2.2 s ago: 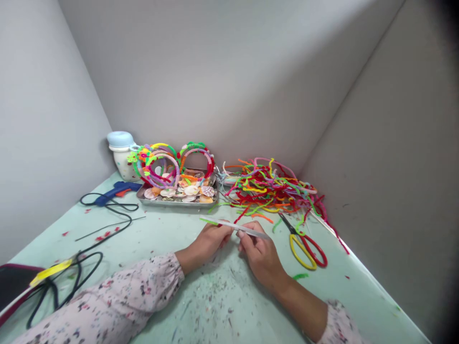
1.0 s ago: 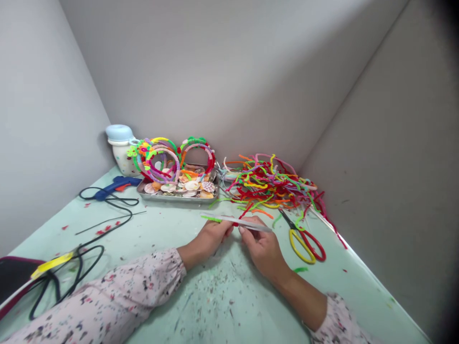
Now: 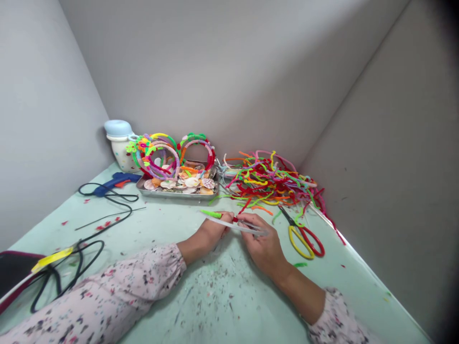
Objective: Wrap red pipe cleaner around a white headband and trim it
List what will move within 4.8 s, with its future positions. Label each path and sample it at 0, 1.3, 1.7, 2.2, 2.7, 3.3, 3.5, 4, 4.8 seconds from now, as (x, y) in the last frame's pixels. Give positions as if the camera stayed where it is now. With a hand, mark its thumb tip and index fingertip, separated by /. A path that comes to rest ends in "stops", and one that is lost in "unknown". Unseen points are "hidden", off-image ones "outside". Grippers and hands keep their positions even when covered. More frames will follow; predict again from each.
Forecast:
white headband with green-wrapped end: (242, 228) (242, 232) (242, 221) (245, 218) (247, 219) (247, 220) (248, 222) stops
red pipe cleaner: (235, 219) (236, 220) (240, 225) (241, 230) (242, 231) (241, 237) stops
right hand: (243, 225)/(236, 219) (244, 224)/(237, 219) (245, 224)/(239, 224) (244, 222)/(239, 225) (247, 220)/(242, 229) (246, 218)/(247, 234) (246, 219)/(243, 230) (246, 219)/(245, 233) (246, 219)/(248, 236)

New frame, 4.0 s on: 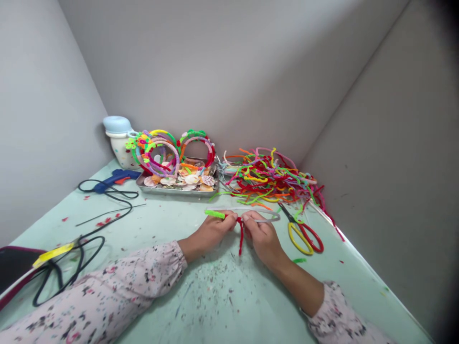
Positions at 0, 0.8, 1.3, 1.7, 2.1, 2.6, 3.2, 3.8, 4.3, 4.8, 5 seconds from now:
white headband with green-wrapped end: (248, 220) (249, 221) (249, 221) (250, 222) (251, 222) (253, 224) (252, 224) (256, 222) stops
left hand: (235, 214)/(229, 228) (235, 216)/(229, 228) (235, 217)/(229, 229) (234, 219)/(229, 229) (236, 219)/(228, 230) (237, 219)/(230, 231) (235, 219)/(229, 232) (236, 221)/(231, 233) stops

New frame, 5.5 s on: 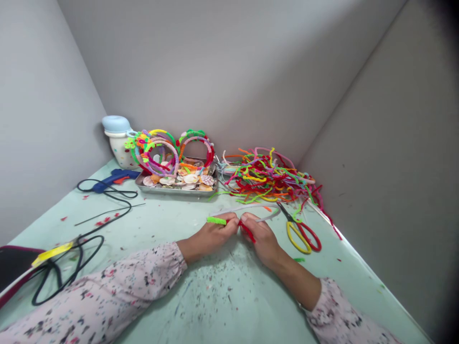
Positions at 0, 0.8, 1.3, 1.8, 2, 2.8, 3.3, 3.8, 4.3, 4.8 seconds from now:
white headband with green-wrapped end: (257, 222) (257, 221) (256, 220) (245, 210) stops
red pipe cleaner: (247, 231) (247, 231) (246, 230) (240, 223) (240, 224) (241, 223) (240, 223) (239, 223) (236, 220) (234, 210)
right hand: (243, 216)/(248, 232) (243, 216)/(246, 233) (242, 217)/(246, 234) (244, 218)/(239, 215) (240, 220)/(236, 218) (238, 219)/(235, 220) stops

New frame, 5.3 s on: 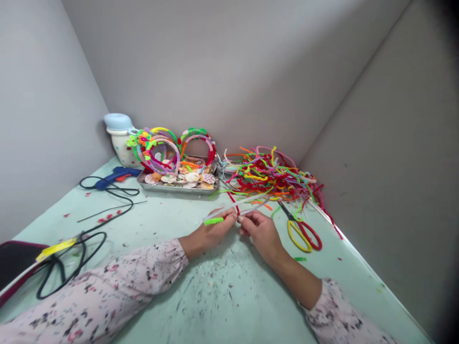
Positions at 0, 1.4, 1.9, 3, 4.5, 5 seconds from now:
white headband with green-wrapped end: (247, 210) (247, 217) (248, 216) (248, 228) (247, 227) (246, 214)
left hand: (236, 215)/(234, 226) (237, 220)/(240, 231) (239, 221)/(243, 231) (239, 221)/(241, 233) (240, 222)/(240, 233) (234, 219)/(231, 230)

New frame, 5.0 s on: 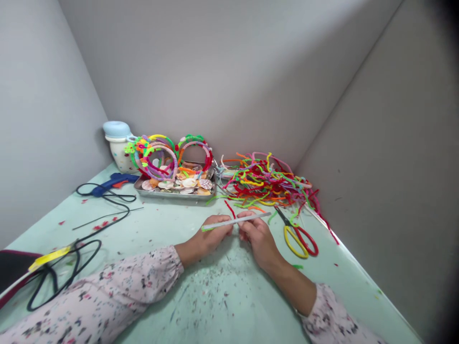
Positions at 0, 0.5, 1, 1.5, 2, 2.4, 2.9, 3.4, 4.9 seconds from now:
right hand: (240, 222)/(239, 222) (239, 227)/(237, 223) (246, 220)/(244, 216) (247, 220)/(245, 215) (253, 214)/(245, 212) (249, 217)/(247, 216) (254, 212)/(250, 216) (253, 215)/(251, 218) (243, 221)/(241, 214)

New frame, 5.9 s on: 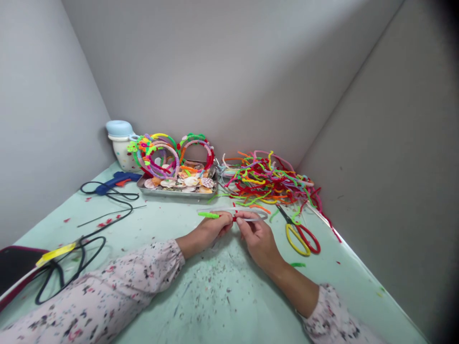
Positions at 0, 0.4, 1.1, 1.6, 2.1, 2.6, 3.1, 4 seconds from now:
red pipe cleaner: (235, 215) (235, 217) (235, 219) (235, 219) (237, 227) (237, 227) (238, 230) (240, 233)
right hand: (239, 220)/(236, 216) (240, 220)/(235, 217) (241, 219)/(235, 219) (241, 219)/(236, 218) (241, 217)/(237, 221) (241, 216)/(238, 223) (241, 216)/(242, 226) (241, 219)/(243, 230)

